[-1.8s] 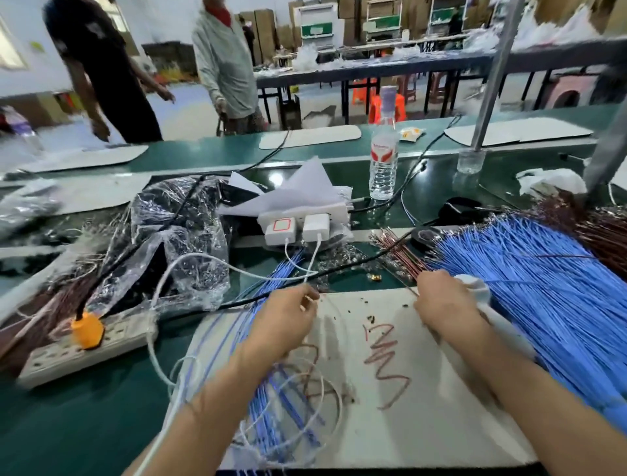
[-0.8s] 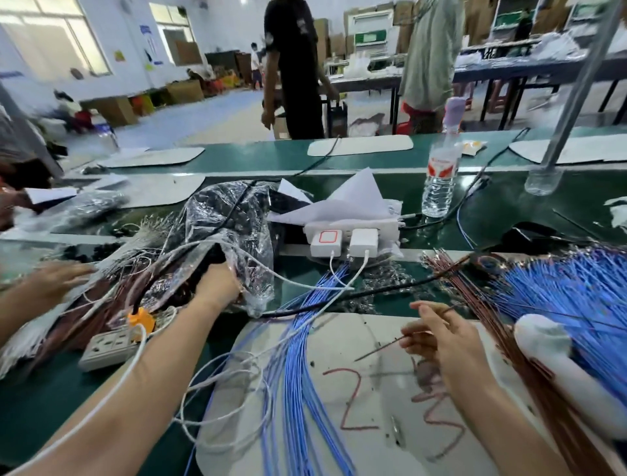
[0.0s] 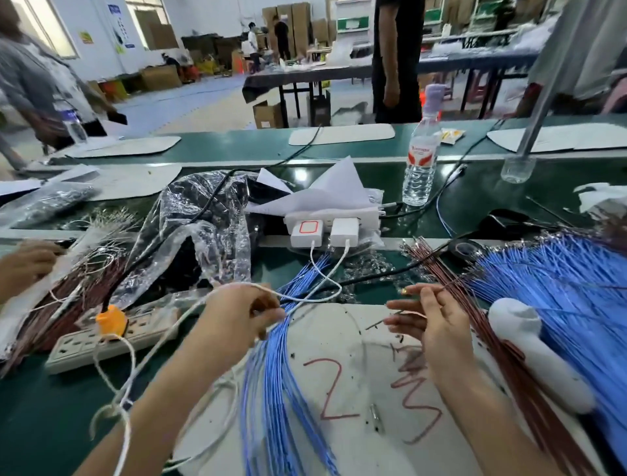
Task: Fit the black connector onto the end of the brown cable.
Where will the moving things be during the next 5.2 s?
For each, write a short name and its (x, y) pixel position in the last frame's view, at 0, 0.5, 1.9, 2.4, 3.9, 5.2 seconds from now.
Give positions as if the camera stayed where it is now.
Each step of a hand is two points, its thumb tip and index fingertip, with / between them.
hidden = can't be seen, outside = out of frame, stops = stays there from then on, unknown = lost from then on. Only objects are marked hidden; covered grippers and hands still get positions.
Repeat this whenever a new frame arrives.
brown cable: (436, 304) (488, 290) (464, 319) (479, 315) (374, 287) (338, 280)
small black connector: (257, 313) (373, 317) (374, 323) (369, 320) (442, 287) (390, 318)
left hand: (282, 312)/(277, 318) (382, 328)/(384, 314) (387, 329)/(389, 307) (383, 324)/(375, 311) (311, 294)/(322, 290) (382, 322)/(382, 316)
right hand: (424, 289)/(404, 292) (450, 282)/(428, 278) (416, 296)/(393, 295) (389, 309)/(386, 304) (433, 284)/(438, 266) (375, 316)/(383, 310)

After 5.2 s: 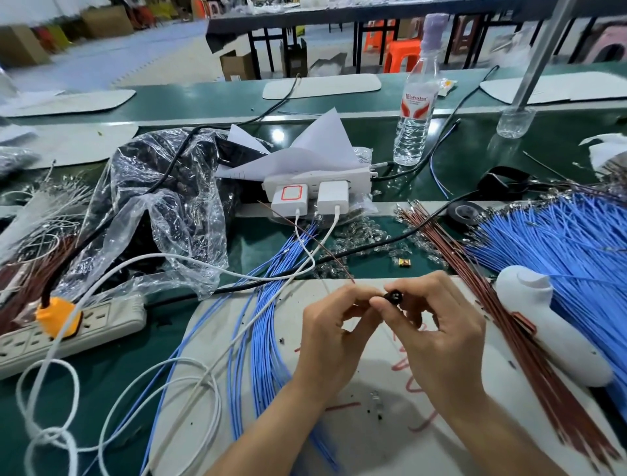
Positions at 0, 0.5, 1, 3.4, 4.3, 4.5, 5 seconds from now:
brown cable: (331, 255) (328, 253) (341, 280) (321, 284) (319, 278) stops
small black connector: (394, 296) (396, 305) (444, 279) (399, 294) (393, 285) (393, 286) (405, 297)
blue cable: hidden hidden (289, 269) (548, 272) (562, 268) (560, 279) (547, 251)
left hand: (383, 301)/(383, 294) (383, 304)/(381, 303) (287, 270)/(300, 269) (405, 296)/(409, 278) (385, 289)/(399, 278) (388, 289)/(397, 277) (405, 300)/(415, 281)
right hand: (377, 296)/(386, 288) (382, 300)/(391, 297) (427, 265)/(427, 274) (513, 252)/(470, 260) (507, 254)/(473, 268) (489, 261)/(460, 275) (465, 255)/(433, 273)

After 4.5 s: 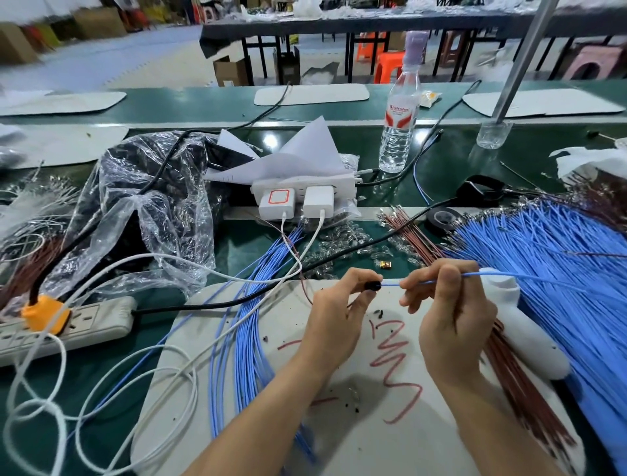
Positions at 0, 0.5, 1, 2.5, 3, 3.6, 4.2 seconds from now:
brown cable: (301, 278) (303, 276) (300, 270) (299, 265) (303, 269) (314, 268) (319, 268)
small black connector: (372, 286) (383, 296) (361, 284) (354, 284) (374, 280) (380, 283) (383, 287)
blue cable: (514, 276) (505, 252) (341, 221) (371, 363) (373, 376) (392, 380) (394, 388)
left hand: (367, 289)/(376, 277) (383, 299)/(392, 281) (356, 273)/(357, 267) (353, 273)/(359, 251) (376, 288)/(383, 266) (376, 290)/(386, 270) (379, 294)/(387, 276)
right hand: (454, 260)/(428, 273) (435, 256)/(406, 272) (362, 289)/(365, 283) (348, 305)/(345, 327) (369, 292)/(373, 289) (369, 295)/(379, 292) (366, 297)/(377, 294)

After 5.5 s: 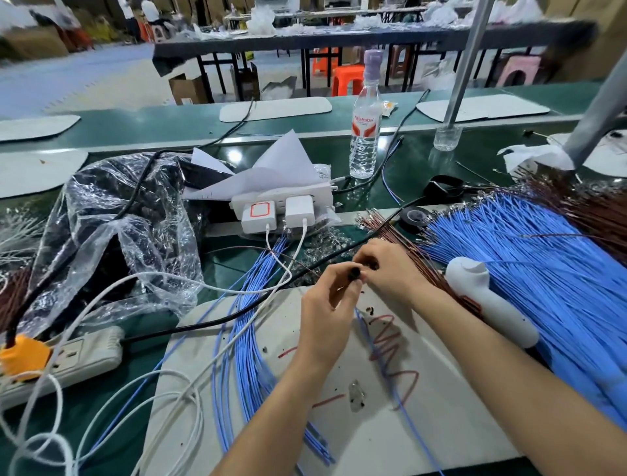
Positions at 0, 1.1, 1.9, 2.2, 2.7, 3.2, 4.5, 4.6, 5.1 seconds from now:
brown cable: (304, 267) (308, 268) (297, 278) (296, 279) (298, 281) (299, 283) (305, 278) stops
small black connector: (354, 273) (365, 285) (371, 288) (371, 290) (373, 295) (373, 295) (371, 283) (373, 284) (425, 242)
blue cable: (387, 378) (382, 376) (373, 386) (371, 385) (364, 381) (364, 384) (350, 386) (350, 385) (349, 381)
tiny clear bulb: hidden (376, 275) (378, 283) (377, 284) (379, 289) hidden hidden hidden hidden
left hand: (361, 280)/(365, 265) (364, 293)/(371, 275) (375, 295)/(377, 281) (377, 301)/(380, 292) (379, 302)/(380, 296) (378, 302)/(382, 297) (370, 286)/(376, 275) (372, 288)/(378, 277) (351, 288)/(361, 257)
right hand: (360, 267)/(353, 265) (378, 275)/(380, 269) (382, 277)/(376, 276) (383, 278)/(376, 279) (381, 287)/(378, 287) (380, 291)/(376, 291) (378, 270)/(351, 289) (386, 275)/(352, 287) (443, 235)/(408, 236)

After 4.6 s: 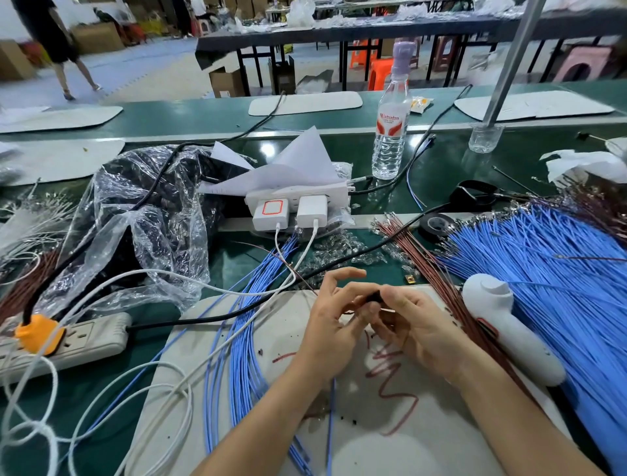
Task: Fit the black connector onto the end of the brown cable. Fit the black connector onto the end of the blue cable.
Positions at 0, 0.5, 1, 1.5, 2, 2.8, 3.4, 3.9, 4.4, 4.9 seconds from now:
brown cable: (306, 284) (308, 290) (363, 402) (324, 444) (318, 449) (321, 452) (333, 447) stops
small black connector: (375, 297) (435, 257) (409, 285) (392, 291) (393, 292) (380, 298) hidden hidden hidden hidden
blue cable: (331, 407) (332, 401) (365, 405) (352, 453) (356, 447) (359, 445) (360, 437) stops
blue cable: hidden hidden hidden hidden hidden (278, 291) (425, 291) (426, 297) (442, 288) (468, 263)
left hand: (375, 300)/(383, 289) (354, 297)/(367, 266) (370, 389)/(384, 382) (336, 382)/(343, 370) (230, 277)/(244, 263) (259, 304)/(282, 303) (386, 300)/(403, 292) (148, 302)/(167, 296) (171, 278)/(164, 271) (326, 314)/(334, 299)
right hand: (386, 291)/(353, 297) (454, 251)/(418, 248) (409, 267)/(418, 266) (384, 298)/(382, 283) (389, 296)/(381, 290) (378, 293)/(369, 291) (352, 319)/(355, 312) (382, 280)/(375, 279) (377, 286)/(369, 284) (413, 266)/(397, 269)

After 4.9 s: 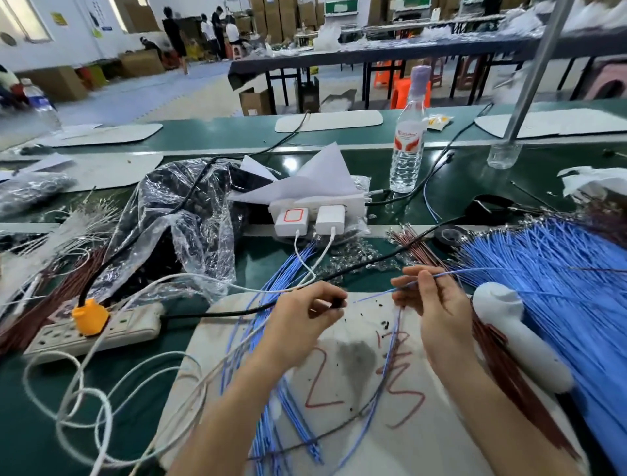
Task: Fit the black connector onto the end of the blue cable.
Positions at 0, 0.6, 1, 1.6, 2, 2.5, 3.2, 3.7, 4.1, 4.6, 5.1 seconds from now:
blue cable: (475, 269) (466, 369) (465, 380) (451, 382) (456, 384) (465, 357) (468, 337) (467, 341) (462, 343) (467, 330) (475, 310)
small black connector: (336, 303) (363, 305) (367, 313) (361, 299) (363, 305) (354, 299) (351, 299) (352, 300) (353, 302) (357, 302) (359, 302)
left hand: (340, 313)/(347, 298) (363, 310)/(365, 295) (367, 318)/(368, 306) (362, 308)/(358, 294) (358, 310)/(370, 293) (354, 305)/(356, 291) (352, 305)/(352, 292) (351, 306)/(354, 293) (352, 307)/(356, 295) (352, 307)/(359, 292) (353, 302)/(362, 287)
right hand: (423, 271)/(408, 273) (371, 309)/(366, 300) (377, 317)/(378, 315) (372, 302)/(370, 292) (374, 306)/(371, 306) (385, 299)/(378, 289) (399, 286)/(390, 271) (398, 289)/(388, 276) (392, 290)/(382, 275) (397, 285)/(387, 274) (407, 276)/(396, 268)

